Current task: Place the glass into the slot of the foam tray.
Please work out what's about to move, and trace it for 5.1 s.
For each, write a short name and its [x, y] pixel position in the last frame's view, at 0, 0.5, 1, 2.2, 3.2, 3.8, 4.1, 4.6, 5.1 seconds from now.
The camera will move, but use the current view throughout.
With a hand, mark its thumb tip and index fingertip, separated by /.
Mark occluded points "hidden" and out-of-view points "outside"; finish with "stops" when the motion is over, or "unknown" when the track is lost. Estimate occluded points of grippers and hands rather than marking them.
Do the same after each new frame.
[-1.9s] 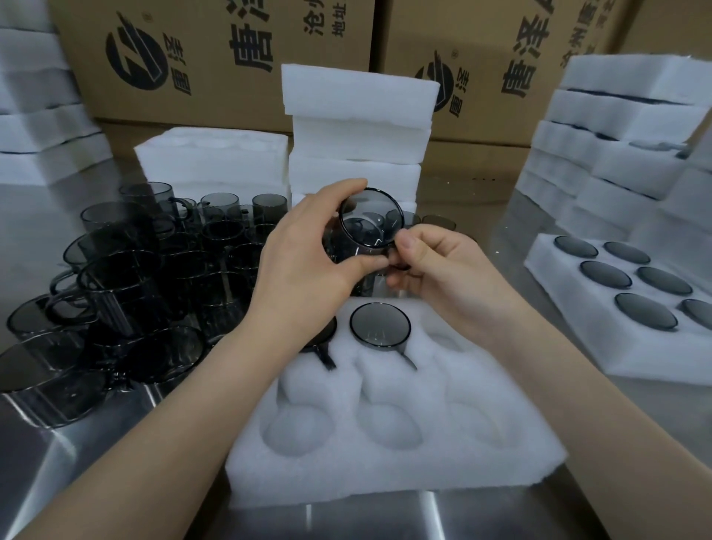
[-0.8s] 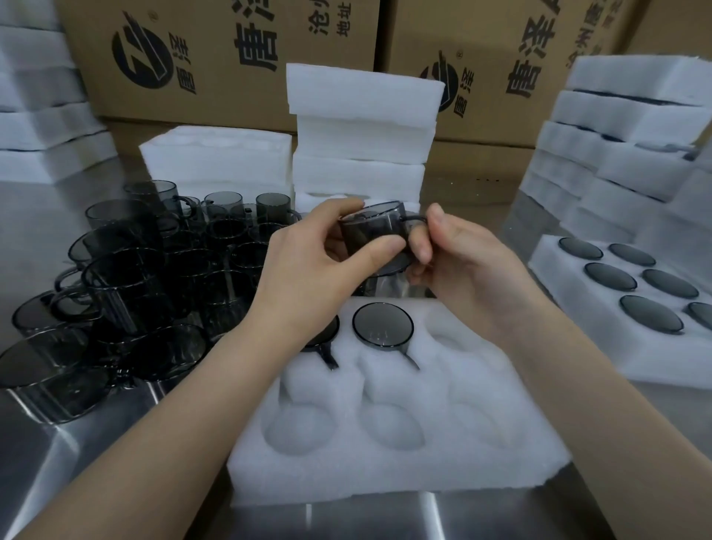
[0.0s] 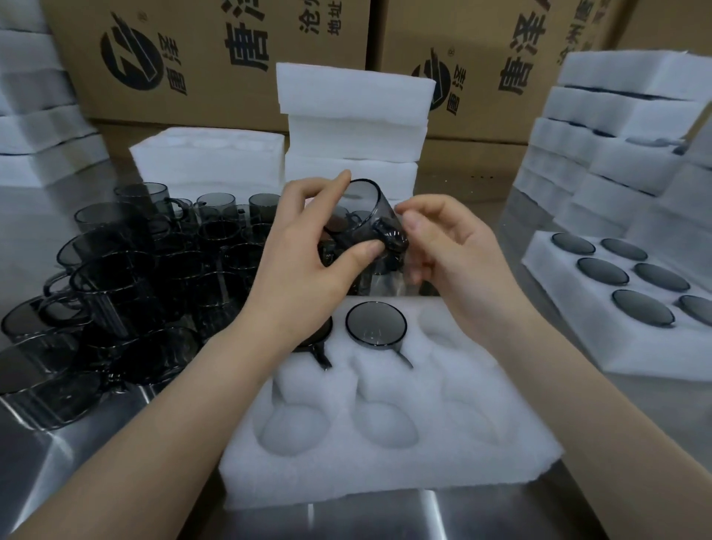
smoky glass mug: [365, 220] [383, 239] [381, 234] [383, 233] [384, 246] [396, 247] [388, 258] [399, 267] [388, 247]
left hand: [376, 243]/[351, 174] [403, 265]/[401, 180] [414, 275]/[389, 208] [415, 276]/[374, 182] [418, 290]/[393, 181] [398, 290]/[414, 181] [419, 292]/[386, 170] [405, 304]/[422, 182] [412, 287]/[387, 179]
right hand: [403, 221]/[396, 217] [388, 242]/[374, 224] [419, 210]/[376, 225] [386, 226]/[380, 183] [406, 206]/[369, 219] [413, 199]/[348, 219] [387, 235]/[376, 235] [402, 207]/[354, 217] [398, 221]/[377, 231]

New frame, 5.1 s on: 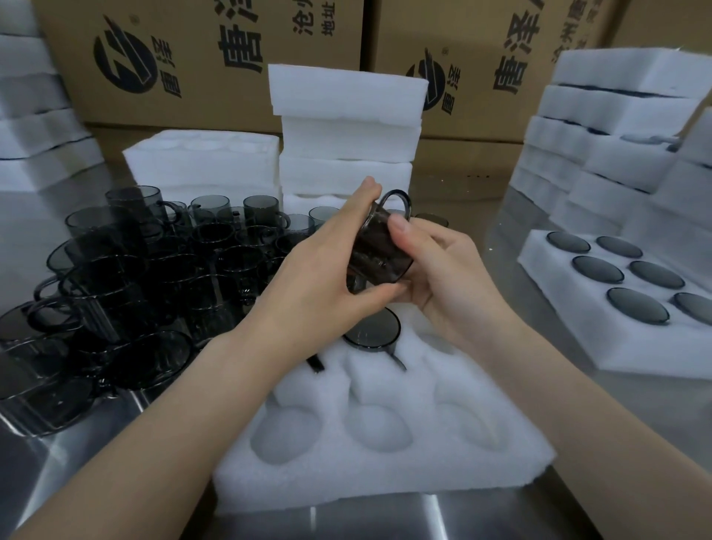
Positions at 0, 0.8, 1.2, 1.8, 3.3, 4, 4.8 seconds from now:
smoky glass mug: [380, 247] [365, 237] [372, 257] [360, 233] [423, 294] [439, 308] [431, 328]
left hand: [405, 288]/[379, 180] [407, 276]/[376, 200] [405, 309]/[390, 224] [397, 267]/[374, 214] [370, 305]/[381, 301] stops
right hand: [389, 222]/[369, 232] [387, 231]/[360, 209] [374, 240]/[386, 245] [382, 248]/[361, 220] [427, 305]/[407, 250] [425, 334]/[403, 289] [392, 295]/[382, 268]

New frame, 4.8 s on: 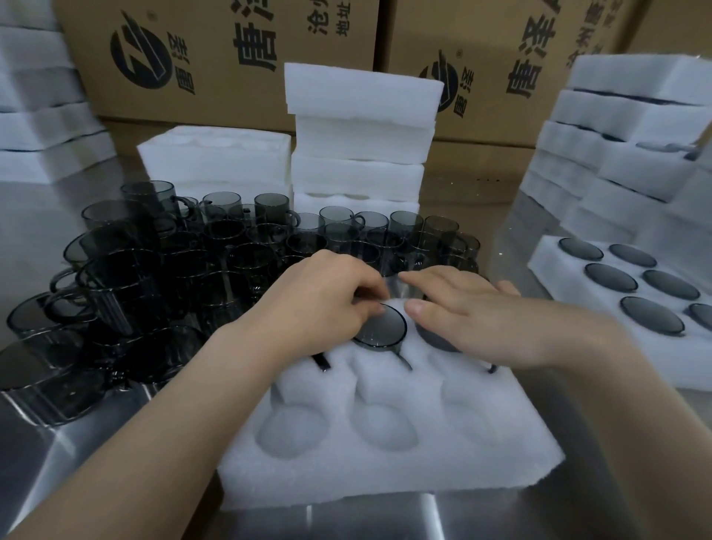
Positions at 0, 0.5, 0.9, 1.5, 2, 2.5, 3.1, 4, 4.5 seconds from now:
smoky glass mug: hidden [453, 269] [453, 269] [453, 269] [383, 242] [394, 253] [379, 237] [381, 225] [385, 254]
left hand: [381, 304]/[391, 302] [384, 305]/[392, 303] [380, 303]/[390, 301] [380, 299]/[395, 297] [400, 278]/[379, 196] [398, 290]/[395, 205] [382, 274]/[385, 214] [391, 270]/[371, 194] [386, 301]/[389, 227]
right hand: [404, 297]/[394, 269] [400, 321]/[394, 277] [399, 263]/[409, 282] [442, 285]/[436, 252] [397, 210]/[396, 221] [377, 241]/[407, 237] [390, 261]/[384, 226] [413, 225]/[380, 213] [368, 257]/[412, 236]

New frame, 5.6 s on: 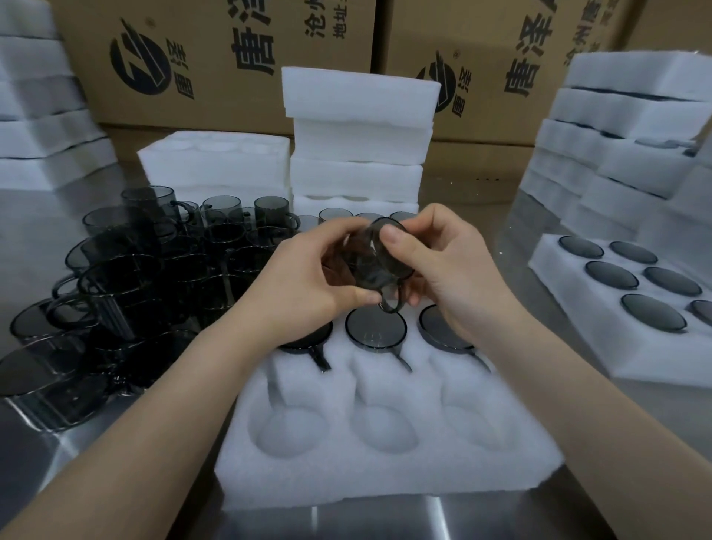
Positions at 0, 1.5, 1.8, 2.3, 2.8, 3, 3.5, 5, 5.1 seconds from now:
smoky glass mug: [376, 254] [361, 231] [364, 228] [384, 251] [391, 249] [400, 250] [400, 248] [392, 262] [397, 263]
left hand: [383, 299]/[383, 230] [374, 240]/[360, 230] [374, 249]/[369, 216] [388, 265]/[396, 238] [403, 290]/[398, 214] [398, 293]/[395, 207] [410, 293]/[409, 202] [421, 298]/[388, 179] [420, 302]/[395, 188]
right hand: [381, 231]/[402, 241] [405, 214]/[396, 250] [418, 199]/[393, 252] [392, 236]/[372, 205] [409, 210]/[377, 204] [420, 202]/[380, 202] [419, 197]/[369, 226] [387, 243]/[379, 212] [396, 227]/[376, 213]

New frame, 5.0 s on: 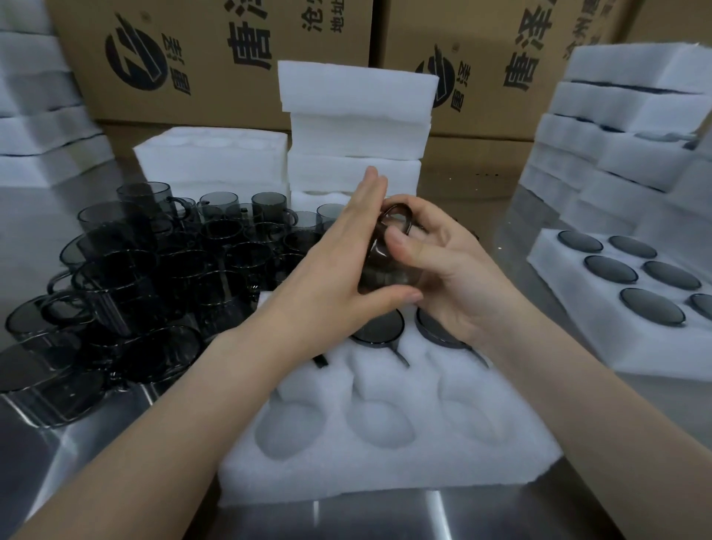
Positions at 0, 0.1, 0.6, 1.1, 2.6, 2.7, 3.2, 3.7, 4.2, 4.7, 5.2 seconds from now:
smoky glass mug: [389, 256] [394, 257] [389, 254] [379, 252] [381, 238] [382, 238] [375, 218] [363, 215] [286, 397] [275, 410] [284, 407]
left hand: [418, 292]/[385, 173] [417, 296]/[392, 182] [406, 288]/[400, 173] [409, 296]/[387, 175] [389, 270]/[391, 206] [388, 270]/[390, 206] [393, 265]/[366, 197] [348, 212]/[352, 216] [320, 245]/[336, 246] [324, 250]/[339, 258] [304, 245]/[325, 252]
right hand: [384, 237]/[376, 206] [393, 221]/[373, 207] [391, 202]/[355, 216] [385, 242]/[350, 218] [400, 227]/[388, 201] [406, 224]/[389, 200] [397, 203]/[366, 208] [356, 233]/[365, 176] [234, 393]/[261, 335] [215, 456]/[244, 322] [351, 231]/[367, 254]

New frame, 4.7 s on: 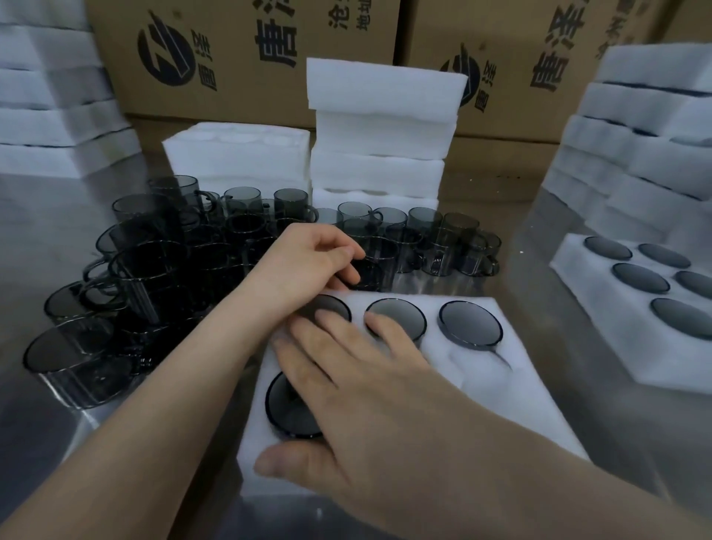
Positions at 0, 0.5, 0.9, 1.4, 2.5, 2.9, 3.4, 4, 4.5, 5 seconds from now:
smoky glass mug: [377, 265] [377, 265] [377, 266] [375, 229] [409, 252] [392, 223] [408, 253] [390, 237] [409, 254] [399, 246]
left hand: [347, 247]/[361, 256] [327, 242]/[347, 249] [335, 251]/[347, 264] [409, 264]/[375, 199] [416, 290]/[427, 204] [388, 273]/[384, 199] [414, 292]/[424, 215] [414, 277]/[394, 193] [427, 299]/[422, 219] [423, 288]/[405, 227]
right hand: [244, 445]/[269, 316] [376, 230]/[390, 253] [380, 280]/[369, 280] [403, 222]/[387, 229] [428, 207]/[443, 239] [413, 241]/[409, 215] [401, 217]/[438, 241] [411, 235]/[401, 201] [427, 203]/[446, 236] [415, 244]/[410, 222]

